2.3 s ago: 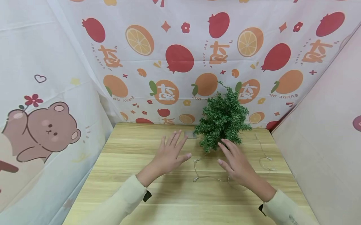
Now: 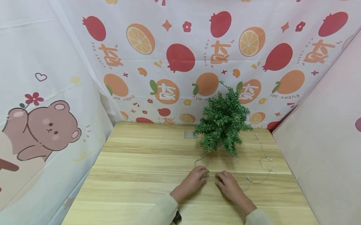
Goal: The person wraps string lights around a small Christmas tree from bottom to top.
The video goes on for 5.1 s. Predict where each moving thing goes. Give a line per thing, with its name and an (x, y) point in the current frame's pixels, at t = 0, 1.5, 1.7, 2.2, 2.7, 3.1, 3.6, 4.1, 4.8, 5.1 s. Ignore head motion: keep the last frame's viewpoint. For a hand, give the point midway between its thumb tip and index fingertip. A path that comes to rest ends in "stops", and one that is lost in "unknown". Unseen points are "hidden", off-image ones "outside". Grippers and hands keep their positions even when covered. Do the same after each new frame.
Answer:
string lights: (247, 178) (213, 181) (213, 181) (216, 180) (219, 180) (220, 178) (223, 176) (230, 175) (237, 167) (241, 163)
left hand: (199, 176) (195, 181) (194, 181) (190, 180) (189, 176) (190, 171) (187, 165) (185, 156) (184, 151) (184, 148)
right hand: (206, 180) (209, 180) (209, 179) (213, 181) (216, 180) (219, 179) (221, 176) (226, 174) (239, 164) (244, 161)

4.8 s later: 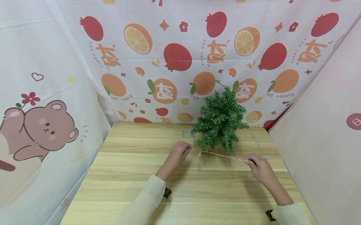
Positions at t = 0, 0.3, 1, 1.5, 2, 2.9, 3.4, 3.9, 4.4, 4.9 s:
string lights: (231, 157) (234, 155) (238, 146) (239, 141) (240, 137) (240, 136) (239, 138) (243, 141) stops
left hand: (182, 150) (182, 146) (188, 139) (193, 136) (198, 138) (199, 137) (196, 140) (200, 144) (201, 147) (202, 148)
right hand: (236, 162) (241, 159) (253, 152) (259, 146) (263, 138) (253, 135) (256, 138) (266, 145) (270, 147) (268, 141)

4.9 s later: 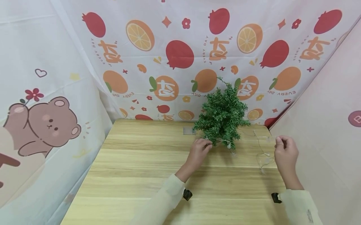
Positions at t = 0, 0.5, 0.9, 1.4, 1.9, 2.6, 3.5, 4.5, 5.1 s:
string lights: (244, 140) (241, 136) (240, 138) (242, 143) (243, 146) (241, 147) (243, 149) (250, 147) (252, 152)
left hand: (204, 145) (205, 147) (207, 148) (215, 148) (232, 145) (230, 145) (225, 142) (220, 137) (225, 138)
right hand: (270, 139) (265, 128) (257, 132) (248, 143) (237, 147) (236, 151) (247, 161) (265, 173) (269, 178)

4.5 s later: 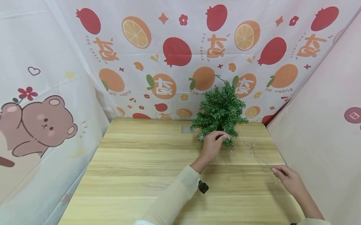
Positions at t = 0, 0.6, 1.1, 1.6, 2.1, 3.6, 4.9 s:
string lights: (248, 145) (250, 149) (256, 156) (257, 154) (256, 152) (258, 154) (266, 143)
left hand: (218, 135) (223, 136) (242, 137) (245, 138) (247, 137) (260, 142) (260, 120)
right hand: (263, 170) (267, 175) (276, 165) (272, 155) (272, 148) (261, 137) (253, 158)

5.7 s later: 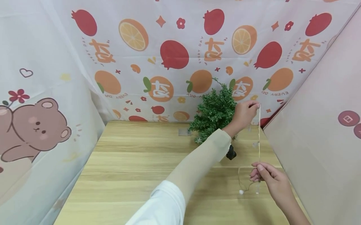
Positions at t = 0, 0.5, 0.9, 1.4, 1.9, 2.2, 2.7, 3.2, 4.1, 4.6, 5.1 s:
string lights: (259, 133) (259, 125) (255, 118) (248, 107) (237, 106) (232, 101) (216, 102) (205, 106) (199, 124) (200, 129) (204, 132)
left hand: (253, 105) (253, 91) (247, 84) (238, 70) (224, 64) (216, 62) (205, 65) (196, 74) (188, 96) (188, 102) (187, 103)
right hand: (247, 167) (245, 168) (244, 167) (238, 154) (230, 144) (227, 134) (206, 131) (194, 140) (192, 160) (200, 161) (204, 160)

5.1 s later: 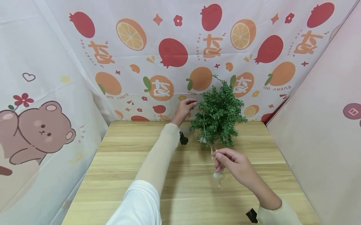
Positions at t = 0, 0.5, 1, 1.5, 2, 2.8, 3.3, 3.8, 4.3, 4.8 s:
string lights: (204, 130) (206, 133) (209, 136) (216, 140) (218, 143) (237, 132) (240, 132) (244, 131) (242, 130) (241, 127)
left hand: (187, 101) (182, 111) (195, 131) (208, 141) (208, 144) (229, 130) (229, 126) (230, 127) (228, 123) (227, 123)
right hand: (205, 157) (210, 157) (214, 153) (214, 153) (215, 153) (234, 150) (249, 157) (271, 163) (277, 167) (292, 158)

